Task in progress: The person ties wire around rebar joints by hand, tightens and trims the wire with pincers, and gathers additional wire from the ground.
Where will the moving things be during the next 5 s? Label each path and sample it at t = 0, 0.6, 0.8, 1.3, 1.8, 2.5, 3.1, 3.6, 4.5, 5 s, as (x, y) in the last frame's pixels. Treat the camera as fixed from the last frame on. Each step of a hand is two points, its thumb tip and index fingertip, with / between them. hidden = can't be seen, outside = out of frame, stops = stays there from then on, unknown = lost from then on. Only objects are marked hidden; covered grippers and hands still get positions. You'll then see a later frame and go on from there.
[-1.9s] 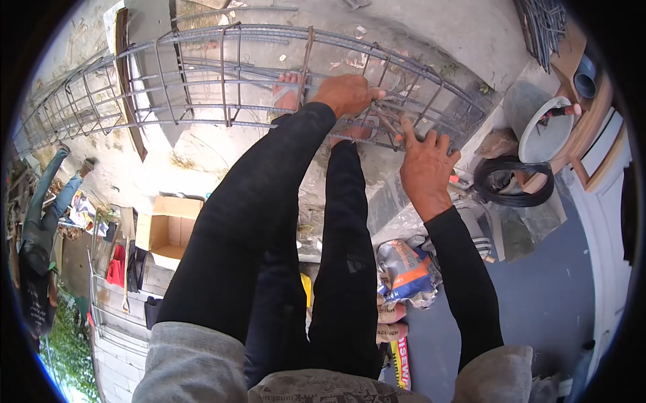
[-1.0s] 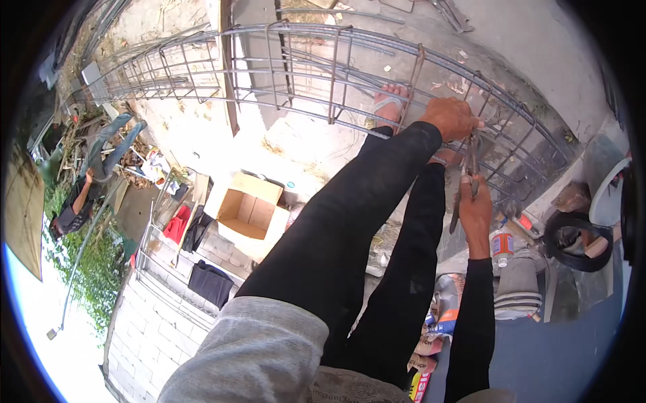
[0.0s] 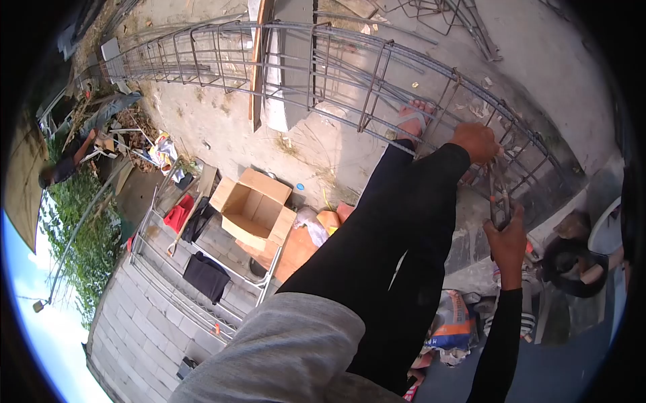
metal pincers: (500, 196) (500, 198) (503, 201) (507, 194) (502, 198) (503, 194) (500, 195) (508, 197) (504, 204) (498, 209)
left hand: (500, 157)/(488, 151) (503, 154)/(484, 145) (496, 150)/(481, 142) (498, 154)/(484, 148) (493, 153)/(484, 149) (499, 152)/(484, 144) (502, 149)/(478, 143) (503, 151)/(483, 150) (463, 104)/(450, 107) (458, 81)/(458, 94)
right hand: (493, 214)/(511, 202) (500, 208)/(496, 213) (501, 206)/(494, 206) (502, 216)/(517, 203) (495, 220)/(508, 200) (503, 225)/(524, 210) (496, 217)/(503, 216) (502, 221)/(515, 214) (499, 219)/(502, 223) (488, 231)/(486, 217)

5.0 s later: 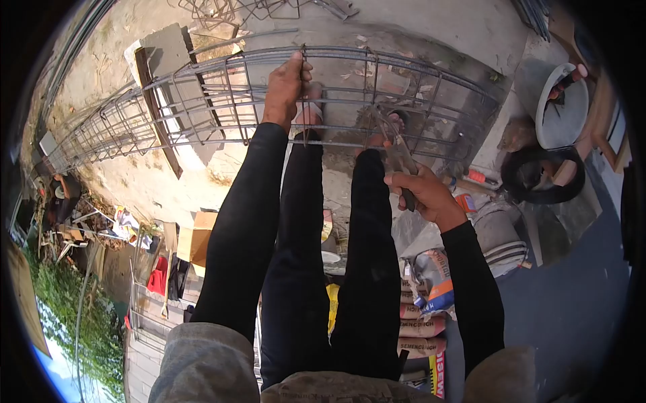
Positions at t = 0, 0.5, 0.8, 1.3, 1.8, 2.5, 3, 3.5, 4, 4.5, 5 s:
metal pincers: (398, 153) (392, 157) (388, 152) (396, 158) (414, 215) (449, 232) (360, 240) (328, 227) (327, 224) (331, 225) (336, 225)
long thin tie wire: hidden hidden hidden hidden hidden (249, 177) (249, 177) (249, 177) (261, 186) (201, 250) (266, 176)
left hand: (301, 55)/(312, 66) (294, 52)/(304, 58) (292, 52)/(304, 60) (292, 52)/(301, 60) (284, 58)/(283, 66) (286, 254)/(285, 252) (253, 217)/(253, 215) (233, 172)/(234, 172) (260, 189)/(259, 187) (209, 239)/(216, 244) (282, 183)/(282, 182)
right hand: (390, 180)/(394, 166) (401, 153)/(386, 169) (385, 162)/(385, 165) (395, 163)/(378, 172) (415, 237)/(407, 211) (440, 255)/(444, 243) (353, 242)/(352, 248) (325, 237)/(329, 244) (326, 237)/(330, 242) (330, 237)/(334, 242) (333, 237)/(338, 243)

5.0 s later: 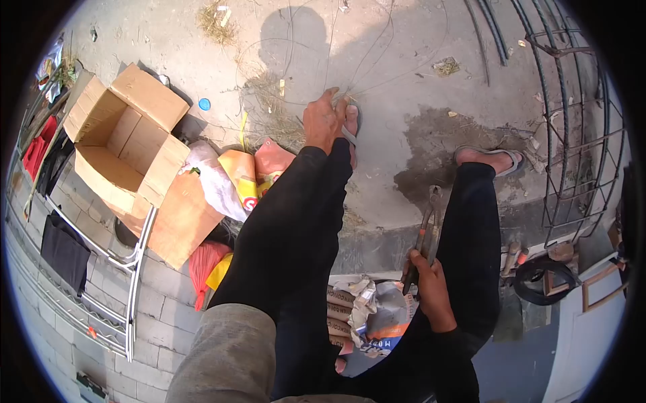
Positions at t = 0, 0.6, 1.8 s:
metal pincers: (426, 237) (430, 239) (420, 268)
long thin tie wire: (338, 65) (171, 57) (210, 20)
left hand: (346, 98)/(338, 95) (137, 117)/(137, 135) (126, 211)/(127, 194)
right hand: (414, 253)/(408, 263) (418, 254)/(412, 262) (404, 290)/(398, 283)

